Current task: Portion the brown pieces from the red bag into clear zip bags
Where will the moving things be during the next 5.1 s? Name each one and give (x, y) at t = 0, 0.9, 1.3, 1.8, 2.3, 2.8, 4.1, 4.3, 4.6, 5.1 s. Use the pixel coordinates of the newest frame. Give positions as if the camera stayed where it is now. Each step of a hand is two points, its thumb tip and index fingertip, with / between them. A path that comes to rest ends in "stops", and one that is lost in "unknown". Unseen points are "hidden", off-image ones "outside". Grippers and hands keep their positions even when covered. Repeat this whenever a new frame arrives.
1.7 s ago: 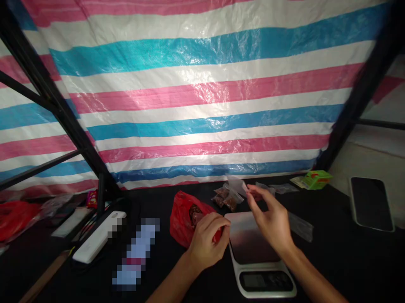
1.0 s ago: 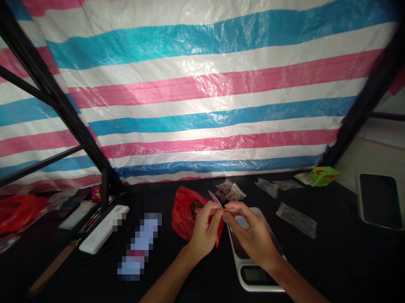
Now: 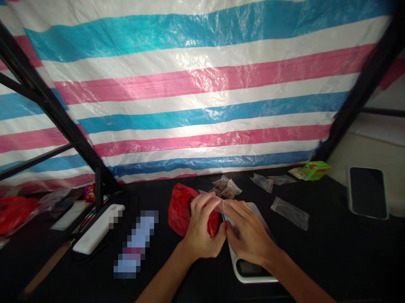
red plastic bag of brown pieces: (185, 210) (185, 210) (197, 218) (197, 210) (191, 207) (194, 215) (199, 201) (202, 202) (195, 200) (199, 201)
clear zip bag: (216, 205) (218, 209) (188, 194) (182, 193) (175, 191) (186, 195) (175, 191) hidden hidden hidden
left hand: (222, 223)/(218, 200) (220, 218)/(222, 199) (190, 192)/(188, 182) (180, 199)/(185, 193) (175, 193)/(179, 187) (189, 201)/(189, 192) (182, 192)/(176, 187) (192, 191)/(191, 193) (180, 188)/(176, 186) (187, 197)/(184, 194)
right hand: (231, 222)/(217, 211) (224, 220)/(215, 215) (210, 226)/(202, 219) (216, 209)/(214, 214) (204, 216)/(198, 220) (205, 215)/(199, 207) (219, 198)/(210, 189) (216, 201)/(210, 196) (206, 213)/(199, 204) (208, 210)/(205, 203)

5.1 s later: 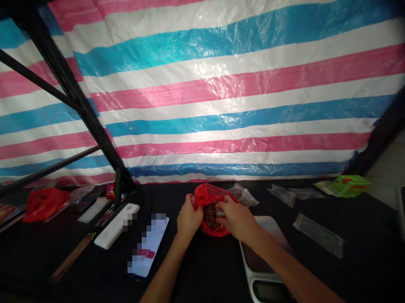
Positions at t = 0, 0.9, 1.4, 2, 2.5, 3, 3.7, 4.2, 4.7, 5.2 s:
red plastic bag of brown pieces: (213, 210) (214, 210) (214, 211) (212, 211) (211, 208) (215, 221) (215, 221) (215, 221) (210, 214) (212, 213)
clear zip bag: hidden hidden hidden hidden (185, 195) (194, 202) (208, 210) (189, 201) (202, 207) (195, 203)
small clear scoop cup: (220, 213) (222, 218) (219, 218) (219, 214) (229, 211) (218, 201) (211, 208) (218, 213) (222, 214) (227, 211)
left hand: (199, 204)/(197, 200) (202, 198)/(201, 196) (204, 199)/(204, 197) (205, 201)/(200, 193) (196, 195)/(186, 183) (203, 202)/(199, 198) (215, 212)/(212, 198) (194, 199)/(190, 192) (205, 211)/(205, 207) (203, 203)/(205, 200)
right hand: (221, 221)/(218, 212) (227, 224)/(220, 214) (220, 223)/(219, 213) (216, 220)/(216, 216) (223, 215)/(221, 206) (221, 208)/(217, 196) (223, 214)/(205, 202) (223, 216)/(214, 208) (224, 218)/(221, 212) (231, 216)/(226, 209)

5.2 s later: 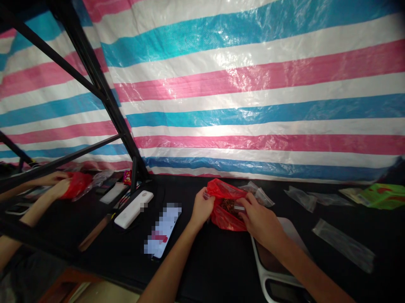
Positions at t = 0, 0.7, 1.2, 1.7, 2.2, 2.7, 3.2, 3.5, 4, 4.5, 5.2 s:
clear zip bag: (206, 195) (210, 198) (210, 194) (206, 192) (214, 196) (223, 204) (228, 211) (228, 209) (225, 208) (225, 207) (216, 197)
small clear scoop cup: (239, 207) (232, 212) (230, 208) (231, 193) (229, 194) (227, 204) (233, 210) (233, 207) (232, 207) (229, 205) (230, 211)
left hand: (214, 197)/(216, 194) (219, 198)/(220, 192) (222, 194)/(214, 186) (217, 190)/(208, 178) (227, 201)/(216, 181) (235, 216)/(224, 192) (244, 225)/(231, 204) (244, 226)/(233, 200) (242, 222)/(234, 207) (242, 219)/(236, 204) (227, 195)/(222, 189)
right hand: (243, 212)/(237, 205) (234, 217)/(230, 209) (230, 210)/(226, 206) (233, 199)/(230, 191) (232, 198)/(228, 192) (228, 212)/(224, 203) (234, 223)/(234, 211) (235, 215)/(236, 208) (235, 214)/(233, 209) (241, 209)/(226, 205) (238, 214)/(226, 202)

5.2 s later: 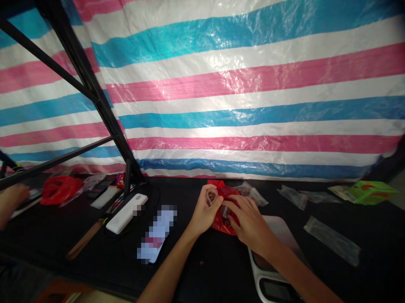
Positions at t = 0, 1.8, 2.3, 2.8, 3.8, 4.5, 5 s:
red plastic bag of brown pieces: (223, 208) hidden (216, 200) (220, 210) (222, 206) stops
clear zip bag: (211, 198) hidden (190, 193) (204, 202) (204, 199) (205, 203) (205, 205)
small clear scoop cup: (225, 211) (227, 213) (231, 200) (230, 212) (227, 213) (226, 212) (229, 209)
right hand: (233, 214)/(221, 203) (234, 217)/(224, 209) (233, 203)/(228, 196) (235, 214)/(226, 210) (228, 215)/(225, 210) (225, 214)/(222, 208) (227, 212)/(222, 205)

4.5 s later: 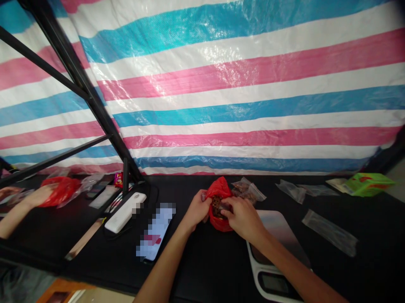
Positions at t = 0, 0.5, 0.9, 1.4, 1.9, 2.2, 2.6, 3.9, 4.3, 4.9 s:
red plastic bag of brown pieces: (220, 205) (221, 203) (214, 198) stops
clear zip bag: (204, 199) (204, 202) (201, 195) (214, 198) (219, 204) (219, 203) (218, 202) (221, 200) (230, 201) (271, 234)
small clear scoop cup: (225, 208) (228, 205) (230, 202) (225, 193) (224, 200) (223, 199) (222, 197) hidden hidden (218, 203)
left hand: (213, 196)/(212, 195) (214, 191)/(210, 189) (209, 189)/(200, 178) (224, 201)/(218, 181) (229, 207)/(224, 184) (229, 206)/(223, 183) (230, 203)/(221, 183) (230, 203)/(213, 179) (230, 207)/(227, 191) (221, 208)/(222, 198)
right hand: (224, 210)/(221, 204) (226, 208)/(221, 202) (229, 203)/(226, 197) (231, 197)/(226, 188) (232, 204)/(218, 192) (231, 203)/(218, 191) (230, 202)/(219, 194) (234, 198)/(231, 196) (242, 190)/(243, 183) (258, 211)/(255, 214)

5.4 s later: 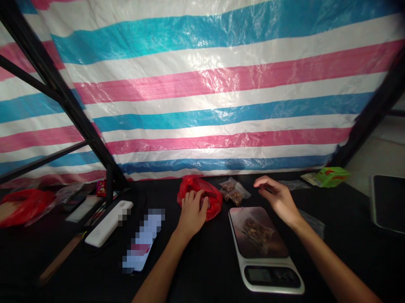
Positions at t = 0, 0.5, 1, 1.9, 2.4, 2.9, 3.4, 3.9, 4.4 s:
clear zip bag: (257, 232) (257, 232) (250, 224) (206, 192) (232, 196) (251, 225) (255, 227) (250, 224) (234, 207)
left hand: (205, 198)/(205, 192) (195, 195)/(202, 194) (184, 192)/(188, 190) (182, 193)/(186, 191) (181, 192)/(185, 191) (178, 192)/(183, 190) (186, 193)/(192, 193) stops
right hand: (259, 189)/(255, 188) (252, 193)/(247, 192) (245, 230)/(242, 217) (208, 193)/(200, 185) (228, 200)/(224, 187) (251, 215)/(245, 201) (263, 203)/(257, 203) (251, 222)/(244, 204) (232, 210)/(226, 200)

